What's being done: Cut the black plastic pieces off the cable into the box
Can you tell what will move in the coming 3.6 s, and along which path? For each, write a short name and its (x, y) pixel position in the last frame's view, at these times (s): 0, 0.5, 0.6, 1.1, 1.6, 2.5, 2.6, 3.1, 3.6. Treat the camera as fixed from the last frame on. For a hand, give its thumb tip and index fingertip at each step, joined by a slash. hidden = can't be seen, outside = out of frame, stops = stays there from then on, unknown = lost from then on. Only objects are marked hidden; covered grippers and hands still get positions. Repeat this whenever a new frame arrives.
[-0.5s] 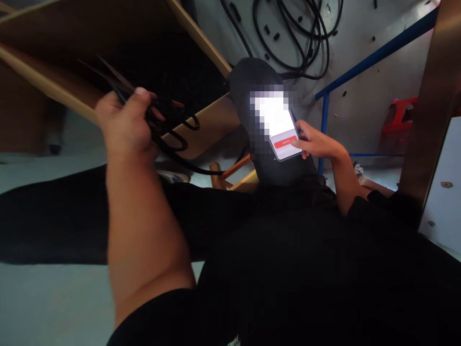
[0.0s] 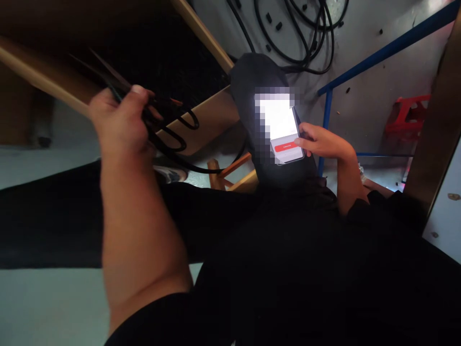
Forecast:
black-handled scissors: (143, 99) (158, 110) (161, 112) (164, 113) (164, 112) (164, 114) (164, 114) (164, 114) hidden
right hand: (290, 143)/(300, 141) (287, 111)/(287, 111) (285, 109)/(285, 106) (284, 111)/(281, 97) (282, 121)/(281, 98) (282, 120)/(281, 96) unknown

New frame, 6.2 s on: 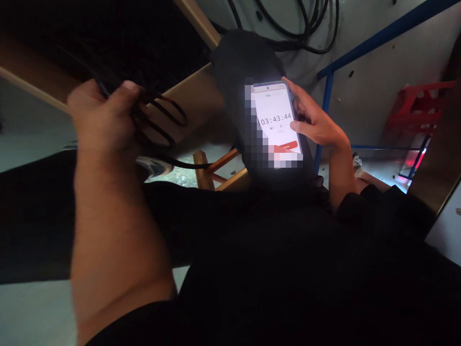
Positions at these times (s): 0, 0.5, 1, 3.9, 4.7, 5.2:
black-handled scissors: (134, 98) (137, 98) (138, 92) (120, 90) (43, 48) (68, 43)
long black cable: (153, 151) (156, 150) (155, 141) (154, 146) (111, 127) (109, 111)
left hand: (139, 86)/(133, 88) (144, 87)/(132, 88) (138, 72)/(137, 83) (112, 49)/(118, 59) outside outside/(11, 1)
right hand: (288, 125)/(276, 80) (289, 122)/(283, 80) (282, 130)/(293, 91) (279, 75)/(281, 36) (117, 85)/(45, 14) (129, 80)/(91, 31)

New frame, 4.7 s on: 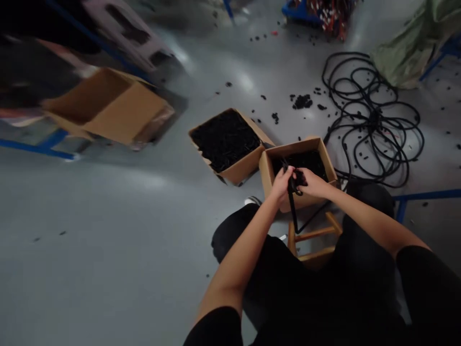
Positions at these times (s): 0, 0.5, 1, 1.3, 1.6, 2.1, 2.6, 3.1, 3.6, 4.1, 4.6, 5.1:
black-handled scissors: (294, 179) (297, 177) (306, 162) (306, 172) (304, 178) (303, 180) (303, 181) (303, 179) (305, 179) (302, 181) (301, 183) (302, 179)
long black cable: (292, 202) (294, 196) (285, 180) (278, 182) (278, 188) (283, 183) (285, 183) (281, 187) (282, 185) (285, 187) (285, 189) (287, 183)
left hand: (296, 161)/(293, 172) (296, 163)/(296, 170) (289, 160)/(290, 166) (285, 162)/(279, 166) (289, 168)/(281, 172) (292, 173)/(285, 175) (294, 171)/(289, 178) (293, 169)/(289, 180) (286, 164)/(284, 170) (291, 167)/(286, 173) (294, 170)/(286, 175) (296, 173)/(288, 175)
right hand: (299, 189)/(297, 171) (302, 188)/(301, 174) (309, 176)/(304, 163) (306, 182)/(304, 171) (303, 188)/(302, 177) (302, 186)/(302, 180) (301, 186)/(302, 180) (300, 185)/(302, 180) (303, 186)/(304, 179) (303, 188)/(301, 181) (300, 189)/(300, 182) (301, 185)/(304, 180)

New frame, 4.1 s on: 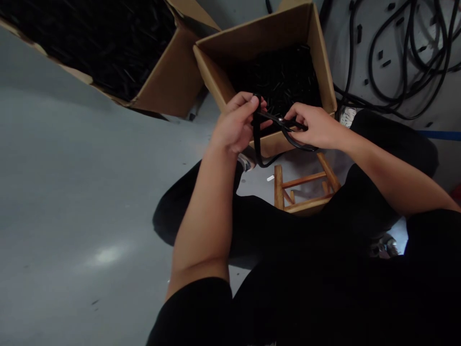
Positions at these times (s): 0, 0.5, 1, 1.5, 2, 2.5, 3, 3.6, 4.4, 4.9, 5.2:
long black cable: (256, 135) (258, 137) (260, 127) (260, 128) (254, 142) (250, 150) (254, 147) (259, 147) stops
left hand: (261, 95)/(254, 106) (269, 101)/(256, 108) (273, 108)/(260, 110) (269, 102)/(263, 115) (268, 105)/(266, 124) (265, 110)/(265, 130) (265, 101)/(266, 124) (267, 105)/(266, 119) (275, 112)/(266, 116) (278, 114)/(269, 119) (275, 109)/(267, 116)

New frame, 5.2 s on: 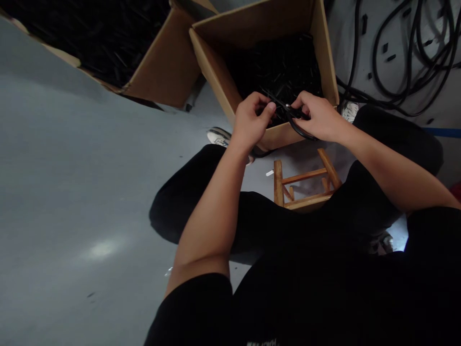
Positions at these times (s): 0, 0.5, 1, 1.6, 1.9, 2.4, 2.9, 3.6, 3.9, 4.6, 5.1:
black-handled scissors: (290, 111) (293, 104) (294, 106) (295, 106) (296, 102) (296, 103) (295, 102) (294, 113) (292, 114) (292, 112) (291, 118)
long black cable: (258, 136) (257, 137) (257, 143) (254, 145) (257, 139) (256, 144) (257, 139) (260, 122) (262, 124) (258, 129) (261, 141)
left hand: (277, 100)/(268, 108) (275, 96)/(267, 104) (269, 94)/(272, 109) (261, 90)/(270, 110) (257, 87)/(268, 105) (253, 102)/(272, 108) (255, 83)/(266, 101) (253, 82)/(254, 93) (257, 88)/(253, 93) (256, 85)/(257, 99) (279, 102)/(266, 109)
right hand: (287, 123)/(294, 113) (277, 105)/(294, 107) (278, 110)/(293, 110) (280, 113)/(293, 110) (281, 106)/(295, 109) (281, 111)/(294, 108) (282, 109)/(295, 108) (295, 126)/(293, 112) (295, 126)/(292, 114) (286, 123)/(296, 114) (286, 134)/(292, 112)

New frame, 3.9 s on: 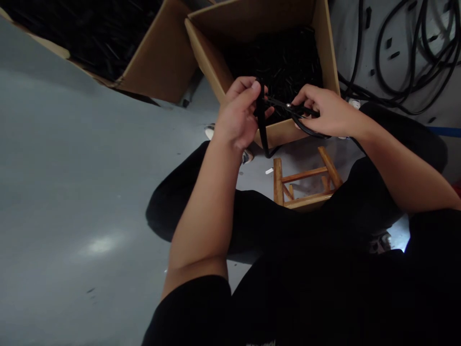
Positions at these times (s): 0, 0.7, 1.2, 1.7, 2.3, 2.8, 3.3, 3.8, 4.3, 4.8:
long black cable: (261, 121) (258, 126) (260, 139) (251, 141) (255, 142) (258, 142) (255, 125) (262, 127) (256, 139) (260, 145)
left hand: (256, 83)/(253, 89) (255, 80)/(257, 95) (280, 98)/(266, 106) (266, 100)/(254, 102) (273, 100)/(257, 103) (282, 101)/(268, 104) (252, 79)/(257, 94) (265, 95)/(260, 96) (271, 90)/(264, 99) (281, 102)/(272, 112)
right hand: (295, 124)/(293, 111) (287, 120)/(297, 111) (286, 131)/(293, 109) (290, 128)/(296, 111) (284, 123)/(292, 114) (286, 121)/(296, 112) (289, 121)/(294, 108) (289, 131)/(291, 117) (283, 122)/(295, 111) (292, 131)/(297, 110)

